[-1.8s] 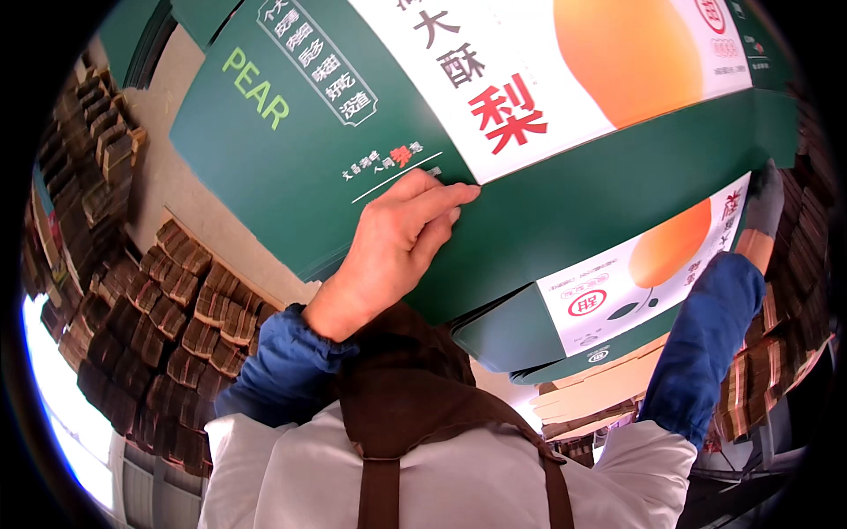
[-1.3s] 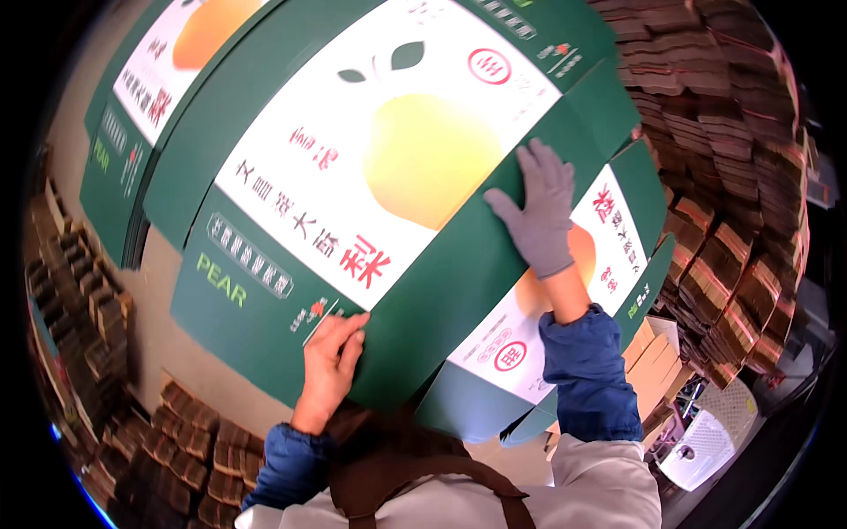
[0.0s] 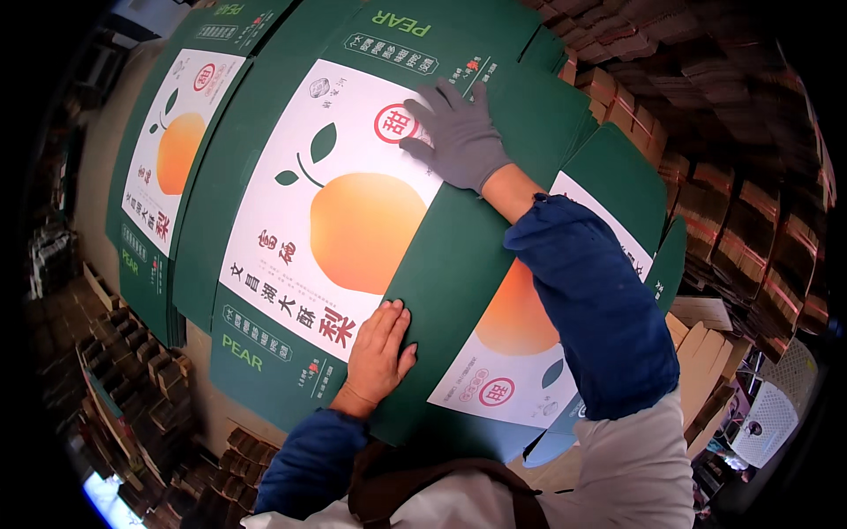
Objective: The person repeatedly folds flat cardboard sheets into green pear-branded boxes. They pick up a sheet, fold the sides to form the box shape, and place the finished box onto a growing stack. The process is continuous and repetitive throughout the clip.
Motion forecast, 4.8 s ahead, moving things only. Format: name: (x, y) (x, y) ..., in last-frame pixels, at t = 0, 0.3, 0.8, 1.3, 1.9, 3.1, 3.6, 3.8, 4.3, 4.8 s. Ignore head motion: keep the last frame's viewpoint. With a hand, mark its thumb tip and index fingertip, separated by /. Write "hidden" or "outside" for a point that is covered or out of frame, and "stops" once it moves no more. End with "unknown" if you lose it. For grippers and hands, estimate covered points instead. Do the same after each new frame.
green cardboard sheet with PEAR lettering: (169, 148) (169, 148) (169, 148) (169, 148) (169, 148) (186, 147) (166, 147) (148, 127) (349, 212) (352, 149)
left hand: (411, 345)/(407, 311) (419, 348)/(416, 313) (418, 335)/(413, 318) (473, 235)/(449, 231) (332, 224)/(340, 191) (134, 276)/(134, 271) (86, 264)/(87, 266) (55, 269)/(56, 271) (242, 345)/(241, 340) (210, 321)/(202, 310)
right hand: (407, 141)/(413, 102) (431, 103)/(442, 71) (380, 217)/(385, 176) (352, 272)/(353, 228) (328, 329)/(319, 289) (177, 276)/(182, 240) (165, 238)/(184, 210) (149, 196)/(162, 183) (419, 308)/(437, 290) (474, 343)/(492, 324)

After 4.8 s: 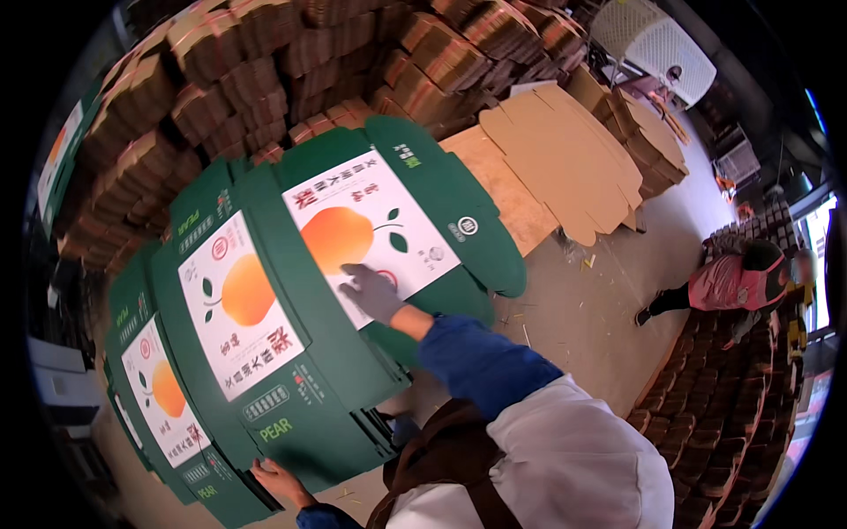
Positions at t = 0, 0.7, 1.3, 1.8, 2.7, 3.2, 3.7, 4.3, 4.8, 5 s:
green cardboard sheet with PEAR lettering: (236, 302) (258, 317) stops
green pear-printed cardboard sheet with rounded flaps: (562, 159) (568, 163) (570, 179) (569, 69) (428, 203) (391, 220) (356, 225) (357, 218) stops
left hand: (265, 462)/(256, 463) (469, 262)/(459, 253) (534, 243)/(534, 240) (447, 153)/(464, 164) (394, 321)/(388, 322) (381, 347)/(373, 351) (341, 364)/(322, 358) (339, 362)/(318, 353) stops
right hand: (346, 282)/(349, 269) (563, 248)/(562, 253) (651, 230)/(642, 227) (615, 87)/(601, 73) (388, 135)/(393, 129) (326, 132)/(330, 134) (270, 147)/(282, 142) (271, 147)/(281, 148) stops

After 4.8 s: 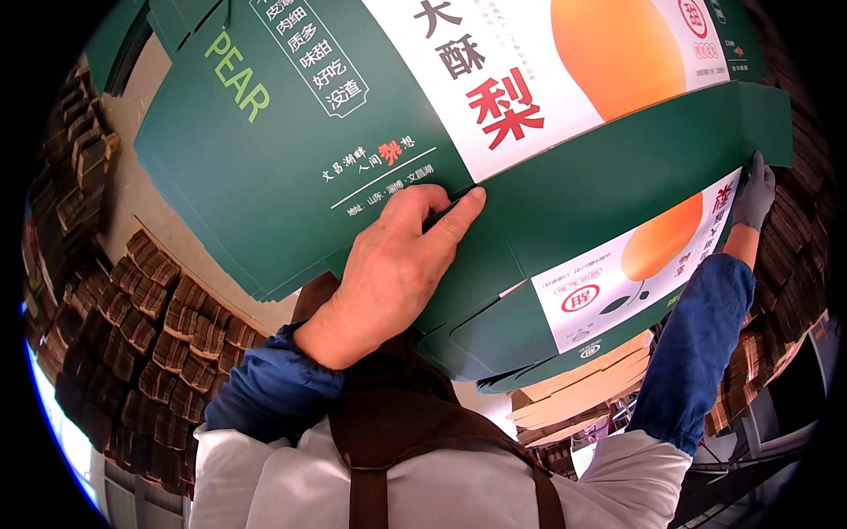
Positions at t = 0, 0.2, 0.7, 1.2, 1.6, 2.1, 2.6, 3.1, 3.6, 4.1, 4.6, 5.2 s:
green pear-printed cardboard sheet with rounded flaps: (644, 251) (645, 248) (641, 249) (642, 250) (640, 234) (617, 238) (634, 240) (630, 235) (649, 236) stops
right hand: (759, 152)/(751, 153) (756, 149)/(748, 150) (753, 148)/(744, 149) (752, 148)/(744, 148) (752, 147)/(747, 153) (752, 161)/(746, 169) (749, 158)/(742, 165) (738, 150)/(740, 160) (664, 50)/(682, 20) (691, 29)/(712, 23) (593, 35)/(631, 8) (486, 94)/(530, 52)

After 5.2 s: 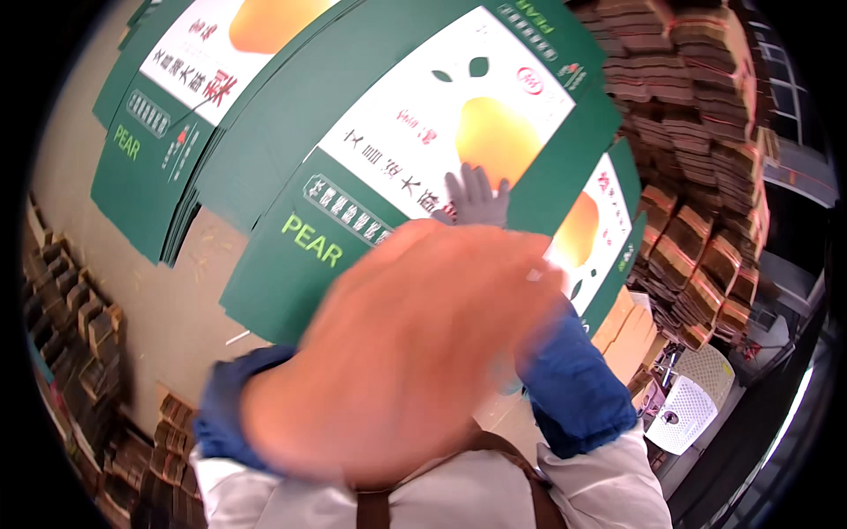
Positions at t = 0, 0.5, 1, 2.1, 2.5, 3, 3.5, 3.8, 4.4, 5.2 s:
green cardboard sheet with PEAR lettering: (245, 26) (245, 26) (245, 26) (208, 3) (437, 99) (461, 96) (464, 115) stops
green pear-printed cardboard sheet with rounded flaps: hidden hidden hidden (618, 362) (618, 362) (618, 362) (614, 372) (610, 368) (611, 375) (698, 392)
left hand: (493, 318)/(532, 278) (533, 515)/(621, 507) (205, 331)/(155, 289) (53, 251)/(55, 239) (267, 303)/(268, 294) (289, 291)/(291, 297) (384, 293)/(368, 276) (558, 348)/(557, 341) (553, 375)/(553, 375) (630, 349)/(622, 353)
right hand: (433, 210)/(445, 175) (429, 206)/(441, 170) (437, 206)/(449, 169) (245, 68)/(248, 80) (451, 179)/(455, 172) (476, 199)/(471, 196) (560, 391)/(552, 397) (545, 388)/(537, 391) (549, 421)/(548, 405) (687, 416)/(701, 407)

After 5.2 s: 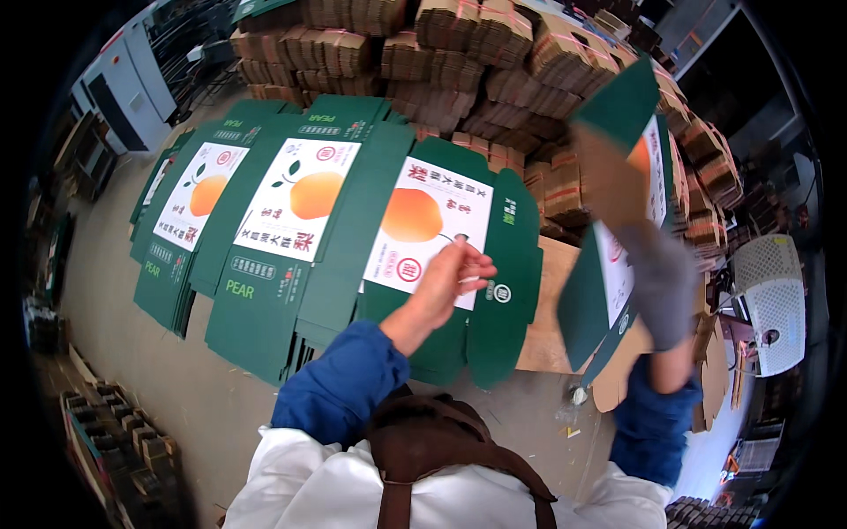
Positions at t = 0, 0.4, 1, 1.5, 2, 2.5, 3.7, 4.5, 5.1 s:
green pear-printed cardboard sheet with rounded flaps: (622, 218) (451, 222) (453, 240) (430, 218) (427, 218) (431, 217) (430, 218) (415, 213) (455, 233)
left hand: (463, 242)/(479, 258) (366, 267)/(367, 272) (351, 326)/(347, 321) (332, 290)/(329, 275) (332, 295)/(330, 269) (334, 296)/(331, 268) (334, 298)/(331, 269) (332, 302)/(328, 276) unknown
right hand: (642, 257)/(639, 224) (394, 329)/(394, 295) (464, 151)/(476, 157) (445, 110)/(459, 118) (434, 116)/(447, 119) (436, 117)/(448, 118) (433, 118)/(446, 121) (424, 125)/(441, 130) (425, 126)/(435, 134)

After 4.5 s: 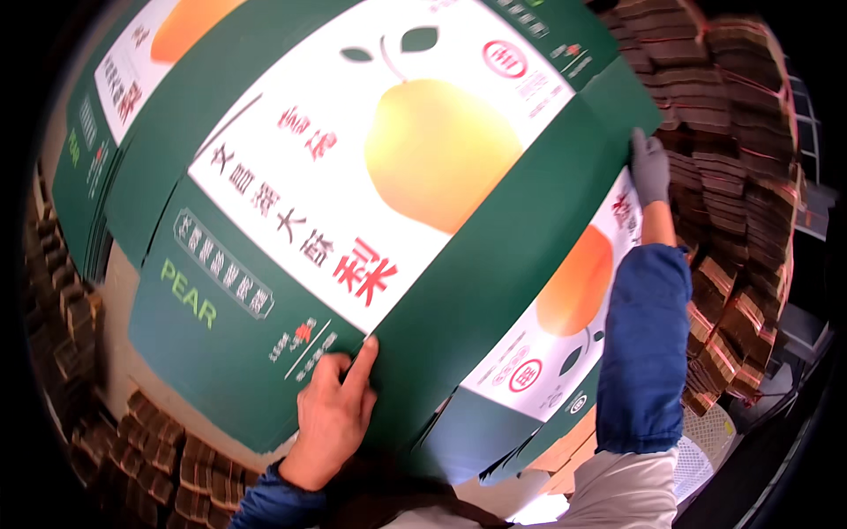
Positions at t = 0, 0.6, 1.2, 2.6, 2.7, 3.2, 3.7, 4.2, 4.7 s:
right hand: (630, 127)/(635, 144) (639, 137)/(633, 152) (625, 135)/(627, 146) (454, 136)/(474, 90) (455, 134)/(473, 88) (365, 233)/(374, 178) (340, 263)/(359, 202) (321, 273)/(340, 214) (635, 158)/(644, 160)

